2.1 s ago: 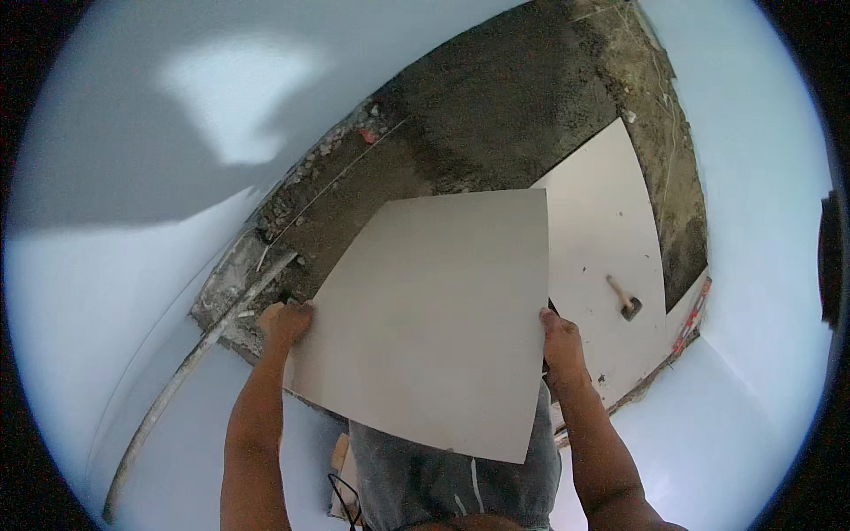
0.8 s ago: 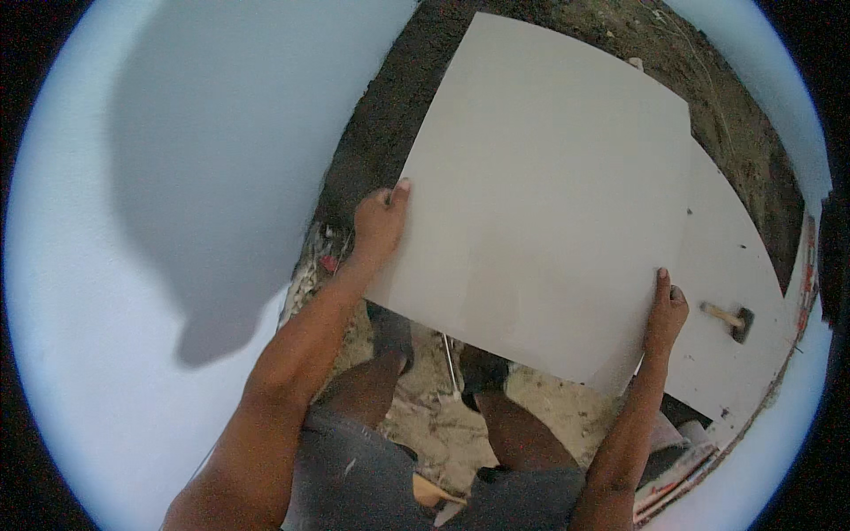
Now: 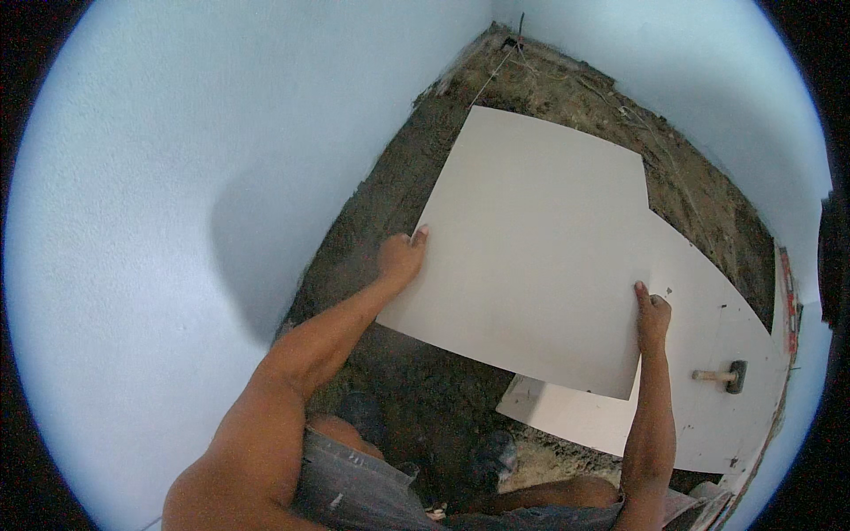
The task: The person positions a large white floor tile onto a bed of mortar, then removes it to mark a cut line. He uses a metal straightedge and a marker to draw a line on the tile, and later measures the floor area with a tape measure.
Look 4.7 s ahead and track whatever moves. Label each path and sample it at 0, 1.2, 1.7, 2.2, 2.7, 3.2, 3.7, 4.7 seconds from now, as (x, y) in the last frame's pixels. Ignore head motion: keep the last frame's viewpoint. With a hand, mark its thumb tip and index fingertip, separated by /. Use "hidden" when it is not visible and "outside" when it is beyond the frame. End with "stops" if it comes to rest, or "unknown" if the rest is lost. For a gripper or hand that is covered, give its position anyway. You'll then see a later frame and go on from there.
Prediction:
large white floor tile: (531, 246) (495, 238) (487, 244) (488, 247) (486, 252) (479, 250) (461, 251) (465, 247)
left hand: (428, 229)/(410, 251) (384, 239)/(372, 260) (382, 239)/(368, 255) (339, 286)/(332, 295) (349, 312)/(353, 319) (332, 300)/(333, 301) (310, 292)/(307, 295) (299, 287)/(299, 289)
right hand: (641, 284)/(644, 314) (608, 273)/(608, 299) (613, 269)/(602, 293) (611, 263)/(599, 281) (613, 265)/(605, 281) (603, 280)/(591, 298) (556, 303)/(559, 325) (533, 312)/(555, 322)

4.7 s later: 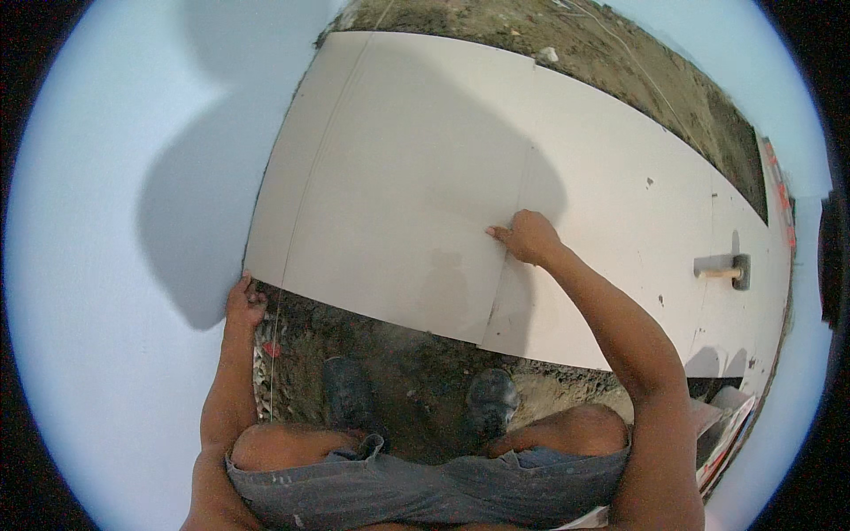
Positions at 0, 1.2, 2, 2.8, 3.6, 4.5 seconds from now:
large white floor tile: (396, 179) (383, 189) (389, 181) (393, 191) (393, 180) (376, 200)
right hand: (488, 233)/(518, 238) (486, 245)/(514, 255) (488, 242)/(508, 247) (504, 231)/(514, 249) (493, 236)/(516, 240) (476, 318)/(488, 295)

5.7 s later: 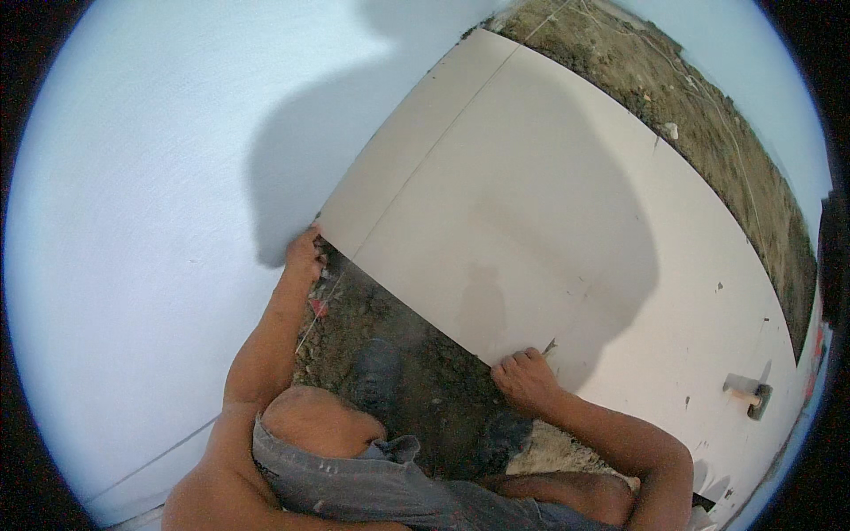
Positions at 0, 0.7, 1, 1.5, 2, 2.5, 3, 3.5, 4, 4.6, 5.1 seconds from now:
left hand: (316, 226)/(318, 228) (306, 223)/(311, 226) (306, 226)/(311, 226) (351, 255)/(348, 263) unknown
right hand: (507, 382)/(502, 370) (490, 383)/(491, 374) (493, 381)/(497, 373) (537, 339)/(534, 317) (484, 97)/(465, 77) (481, 53)/(467, 40) (495, 37)/(498, 26) (510, 31)/(524, 33) (519, 65)/(534, 70) (505, 26)/(510, 38) (503, 23)/(504, 30)

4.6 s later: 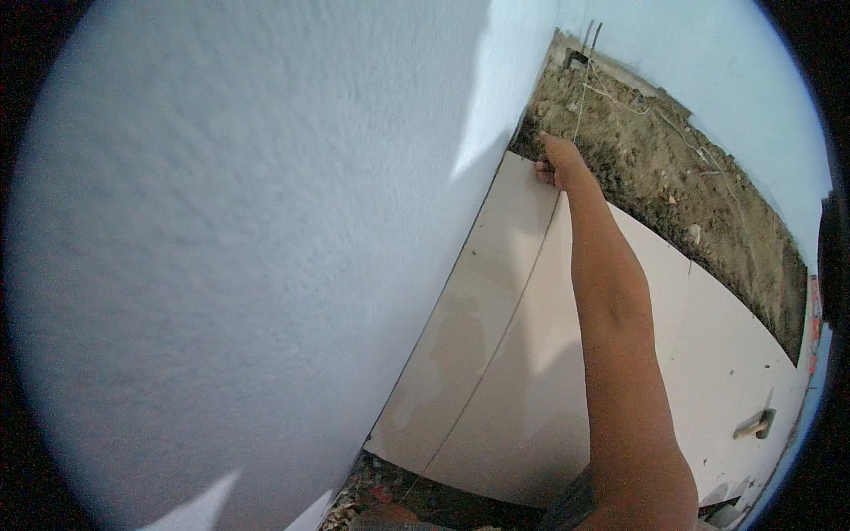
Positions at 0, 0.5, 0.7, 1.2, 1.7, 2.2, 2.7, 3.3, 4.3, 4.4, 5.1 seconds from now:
large white floor tile: (525, 348) (525, 348) (525, 348) (525, 348) (525, 348) (521, 329) (534, 334) (536, 336) (526, 333) stops
right hand: (536, 133)/(538, 145) (545, 143)/(540, 145) (571, 227)/(563, 221) (682, 342)/(677, 328) (678, 480)/(682, 469) (577, 517)/(587, 505) (567, 500)/(570, 488) (563, 504)/(570, 490) (615, 482)/(622, 465) (614, 483)/(619, 467) (601, 485)/(606, 474)

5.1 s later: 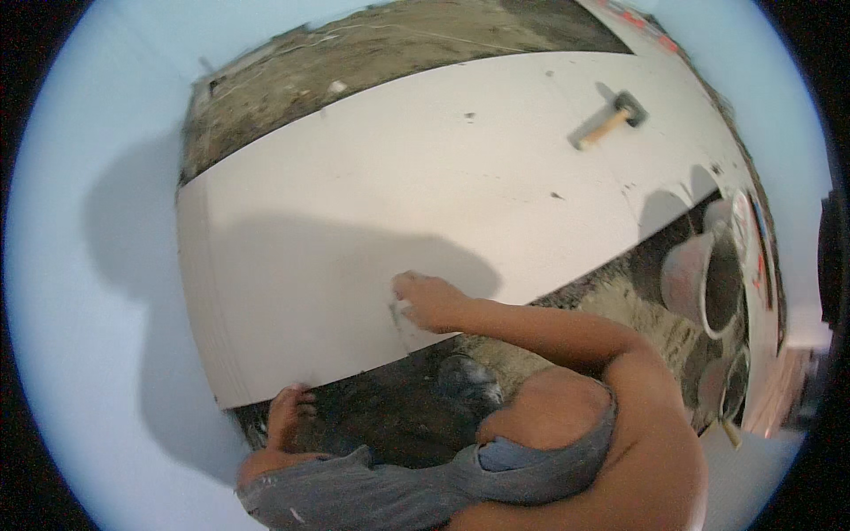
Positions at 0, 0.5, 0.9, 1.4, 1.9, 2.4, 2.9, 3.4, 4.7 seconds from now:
large white floor tile: (286, 259) (287, 265) (283, 279) (288, 271) (284, 271) (287, 272) (284, 274) (288, 278) (294, 270)
left hand: (296, 382)/(308, 388) (310, 380)/(331, 382) (313, 375)/(339, 374) (306, 377)/(334, 376) (303, 379)/(332, 379) (302, 378)/(333, 382) (306, 380)/(331, 387) (223, 401)/(234, 409) (223, 396)/(227, 389)
right hand: (406, 310)/(405, 297) (416, 300)/(416, 285) (408, 269)/(412, 259) (376, 241)/(382, 252) (367, 241)/(385, 250) (369, 240)/(388, 244) (358, 235)/(383, 245) (360, 235)/(380, 244) (369, 222)/(387, 246)

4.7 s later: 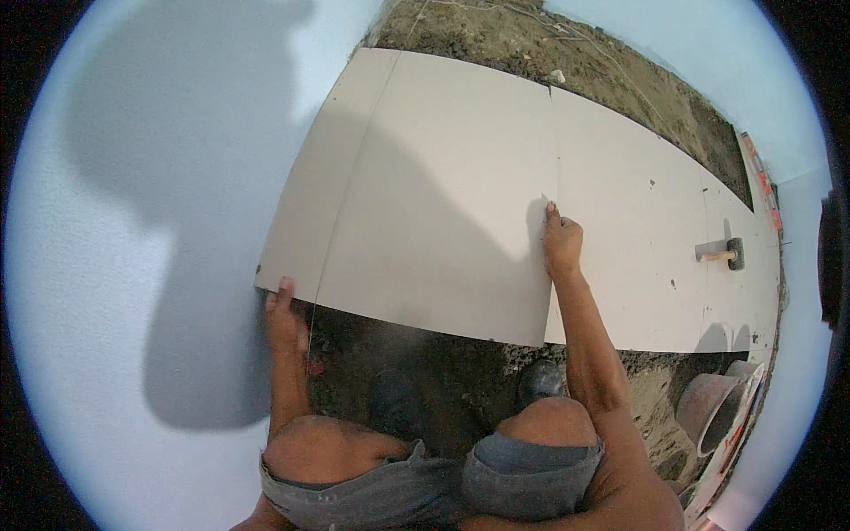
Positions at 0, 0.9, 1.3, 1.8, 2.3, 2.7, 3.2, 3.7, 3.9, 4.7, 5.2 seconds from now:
large white floor tile: (422, 196) (429, 202) (419, 201) (420, 196) (403, 192) (420, 187) (426, 189) stops
left hand: (288, 279)/(291, 271) (337, 321)/(315, 313) (329, 300)/(325, 297) (366, 311)/(369, 325) (298, 273)/(309, 269) (290, 272)/(301, 260) (292, 278)/(291, 260) (287, 284)/(285, 261) (291, 283)/(287, 260) (289, 281)/(292, 262) (279, 257)/(279, 244)
right hand: (553, 207)/(550, 236) (552, 201)/(550, 216) (551, 206)/(557, 229) (553, 210)/(558, 232) (549, 209)/(552, 232) (544, 212)/(547, 237) (545, 209)/(548, 236) (544, 207)/(547, 236) (549, 210)/(551, 240) (547, 213)/(552, 240) (547, 206)/(553, 231)

